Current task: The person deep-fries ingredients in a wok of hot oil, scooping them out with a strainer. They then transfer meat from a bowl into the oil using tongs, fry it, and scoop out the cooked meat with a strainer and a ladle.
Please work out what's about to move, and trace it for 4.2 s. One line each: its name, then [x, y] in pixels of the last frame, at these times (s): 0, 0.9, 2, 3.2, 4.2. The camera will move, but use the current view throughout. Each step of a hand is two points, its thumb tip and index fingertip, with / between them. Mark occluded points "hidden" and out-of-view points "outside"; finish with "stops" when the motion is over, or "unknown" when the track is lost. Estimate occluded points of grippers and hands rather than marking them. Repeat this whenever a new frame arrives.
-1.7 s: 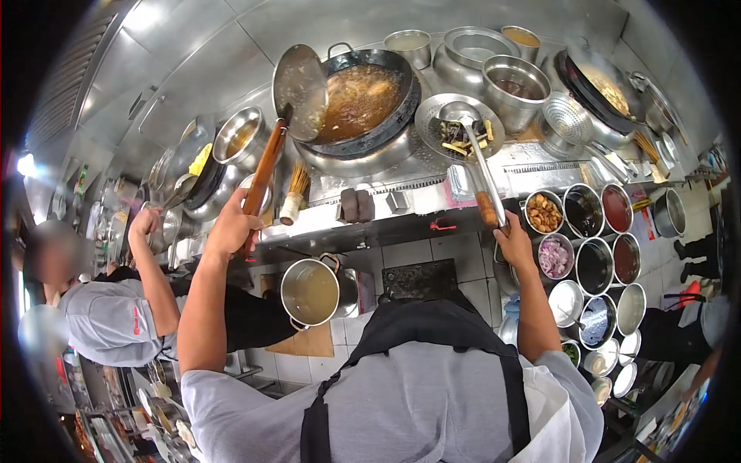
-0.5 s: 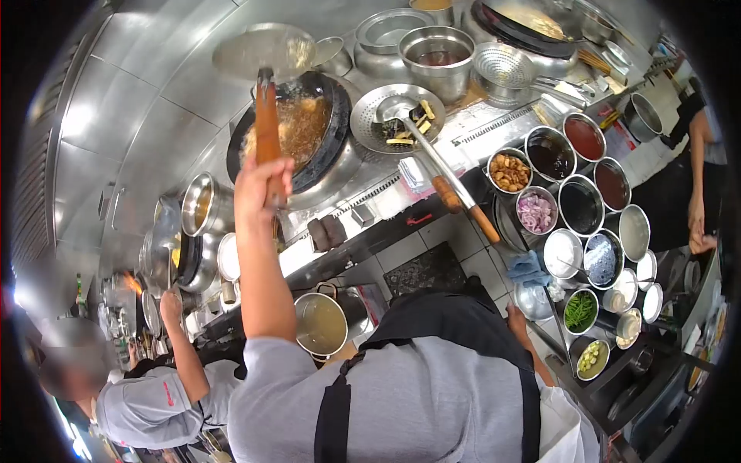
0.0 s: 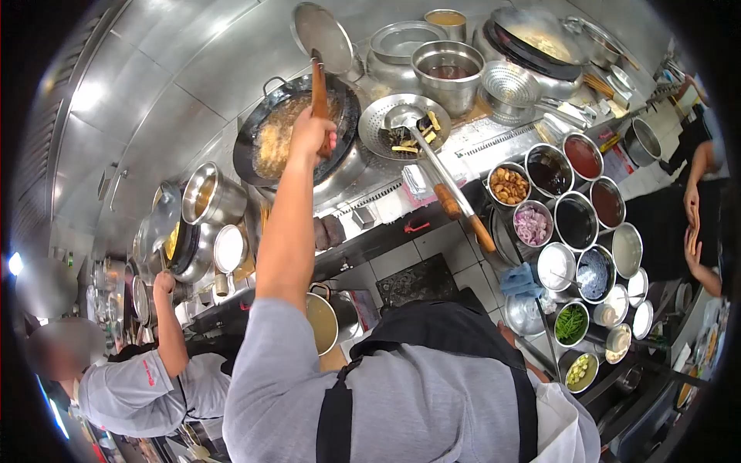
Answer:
fine mesh skimmer with wooden handle: [317, 58] [246, 157] [260, 125] [242, 160] [237, 136]
left hand: [330, 127]/[326, 111] [262, 228]/[253, 213] [292, 220]/[276, 199] [269, 235]/[257, 218] [255, 208]/[246, 192]
right hand: [498, 318]/[495, 330] [493, 300]/[490, 310] [492, 295]/[494, 306] [489, 290]/[488, 298] [486, 284]/[487, 293]

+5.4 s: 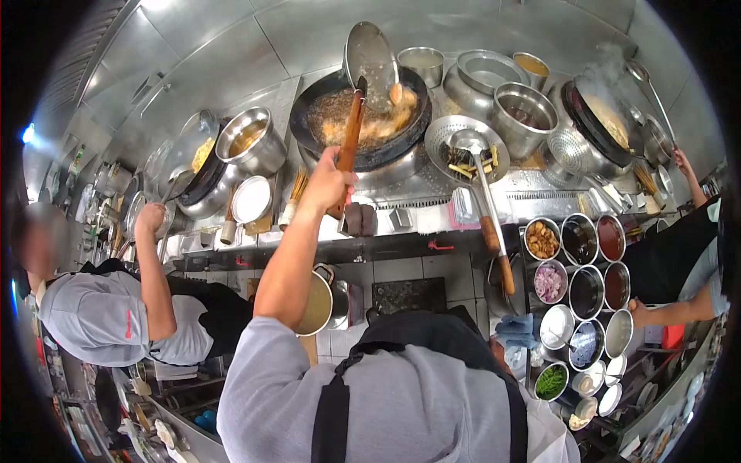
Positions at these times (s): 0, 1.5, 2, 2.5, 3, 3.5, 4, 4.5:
fine mesh skimmer with wooden handle: [362, 84] [369, 90] [343, 91] [284, 100] [339, 102] [348, 93] [308, 68] [387, 74]
left hand: [353, 178]/[346, 152] [357, 181]/[349, 155] [345, 183]/[333, 158] [279, 196]/[272, 170] [334, 175]/[326, 156] [349, 179]/[338, 156] [319, 158]/[313, 144] [387, 149]/[385, 138]
right hand: [489, 332]/[486, 340] [494, 331]/[489, 338] [488, 324]/[485, 331] [487, 325]/[482, 331] [489, 342]/[483, 351] [491, 323]/[486, 333] [492, 317]/[488, 324] [494, 333]/[489, 338]

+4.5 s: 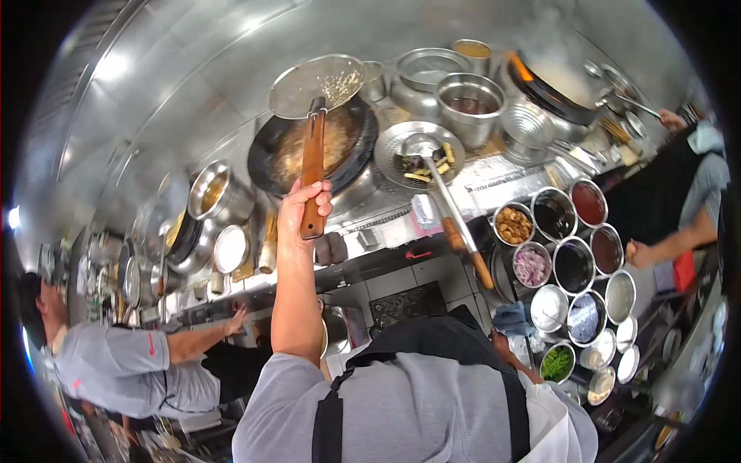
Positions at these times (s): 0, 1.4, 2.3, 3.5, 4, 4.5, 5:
fine mesh skimmer with wooden handle: [318, 104] [399, 58] [474, 102] stops
long steel ladle with wooden grip: [446, 194] [446, 194] [442, 190] [350, 382] outside outside outside
perforated steel strainer: [424, 168] [424, 168] [424, 168] [278, 414] outside outside outside
fried eggplant strips: [427, 164] [427, 164] [427, 164] [273, 395] outside outside outside
left hand: [319, 183]/[317, 172] [422, 135]/[419, 128] [437, 218]/[447, 227] outside outside outside outside
right hand: [488, 327]/[486, 333] [496, 336]/[491, 344] [474, 259]/[473, 259] [379, 422]/[374, 419] outside outside outside

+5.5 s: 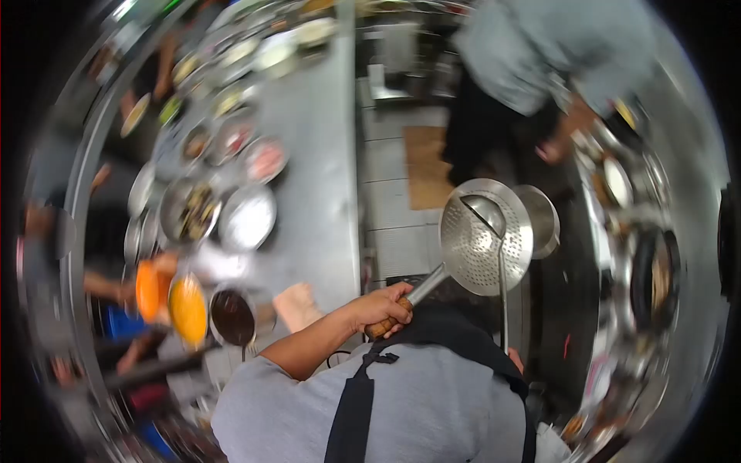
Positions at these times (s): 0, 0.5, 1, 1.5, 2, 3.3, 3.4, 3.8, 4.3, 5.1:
long steel ladle with wooden grip: [501, 272] [631, 409] [626, 389] [619, 391] [634, 395] [620, 334] [592, 324] [546, 275] [249, 125] [190, 165]
perforated steel strainer: [477, 247] [667, 316] [668, 350] [679, 349] [660, 355] [626, 367] stops
left hand: [408, 321]/[419, 297] [615, 333]/[630, 312] [639, 361]/[651, 341] [654, 356]/[665, 340] [636, 366]/[649, 351] [436, 354]/[432, 351] [441, 348]/[438, 343] [444, 268]/[442, 256] [384, 262]/[385, 250] [381, 257]/[378, 249]
right hand: [496, 358]/[501, 348] [575, 414]/[580, 416] [591, 402]/[595, 404] [581, 412]/[589, 412] [601, 407]/[607, 409] [591, 395]/[596, 376] [571, 388]/[575, 372] [553, 350]/[554, 333] [301, 165]/[296, 141] [201, 163]/[200, 168]

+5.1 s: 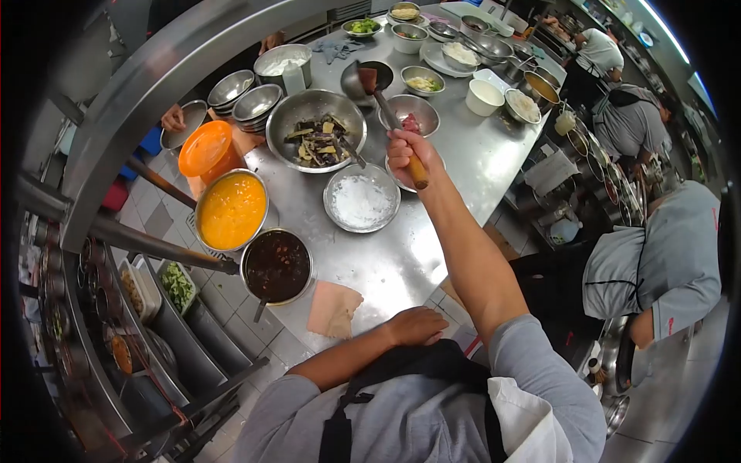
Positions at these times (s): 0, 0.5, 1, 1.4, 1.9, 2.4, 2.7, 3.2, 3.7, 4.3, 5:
long steel ladle with wooden grip: [388, 116] [512, 197] [536, 386] outside outside outside outside outside outside outside outside
block of pork belly: [367, 79] [478, 106] [547, 321] [547, 414] [536, 446] [549, 449] [542, 443] [553, 461] outside outside outside
left hand: [439, 334]/[442, 327] [448, 313]/[450, 308] [535, 330]/[564, 318] [540, 420]/[558, 415] [546, 445]/[548, 440] [541, 448]/[556, 443] [536, 438]/[549, 436] [549, 455]/[559, 459] [549, 441]/[560, 436] [446, 380]/[445, 377] [440, 371]/[439, 366]
right hand: [398, 127]/[393, 131] [526, 279]/[511, 255] [505, 448]/[506, 428] outside outside outside outside outside outside outside outside

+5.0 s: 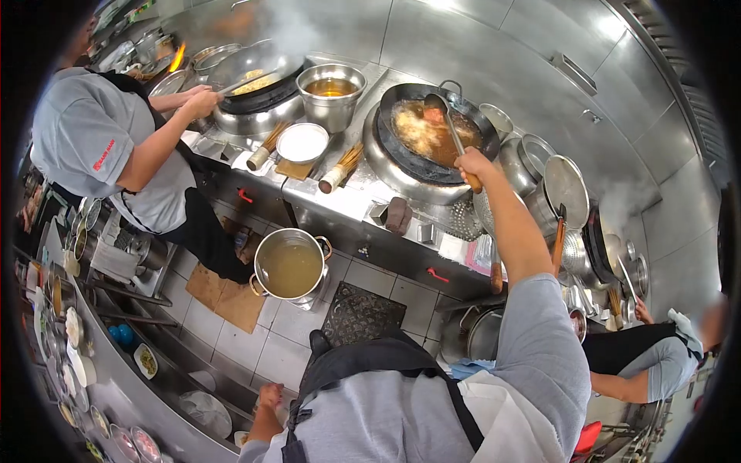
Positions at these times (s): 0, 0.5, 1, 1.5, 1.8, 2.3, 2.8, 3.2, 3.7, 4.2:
long steel ladle with wooden grip: [453, 133] [449, 135] [460, 152] [540, 231] [509, 179] [481, 157] [467, 157] [465, 130] [454, 152] [465, 138]
left hand: [285, 385]/[283, 384] [279, 371]/[275, 369] [289, 364]/[286, 364] [467, 331]/[467, 323] [425, 343]/[421, 330] [295, 410]/[294, 403] [285, 345]/[284, 345] [292, 349]/[291, 349] [289, 365]/[288, 365] [290, 352]/[289, 351]
right hand: [456, 161]/[459, 160] [459, 176]/[463, 165] [465, 202]/[471, 185] [525, 294]/[539, 275] [506, 218]/[510, 204] [484, 199]/[489, 187] [484, 205]/[487, 186] [467, 164]/[473, 157] [461, 194]/[465, 177] [472, 180]/[476, 169]

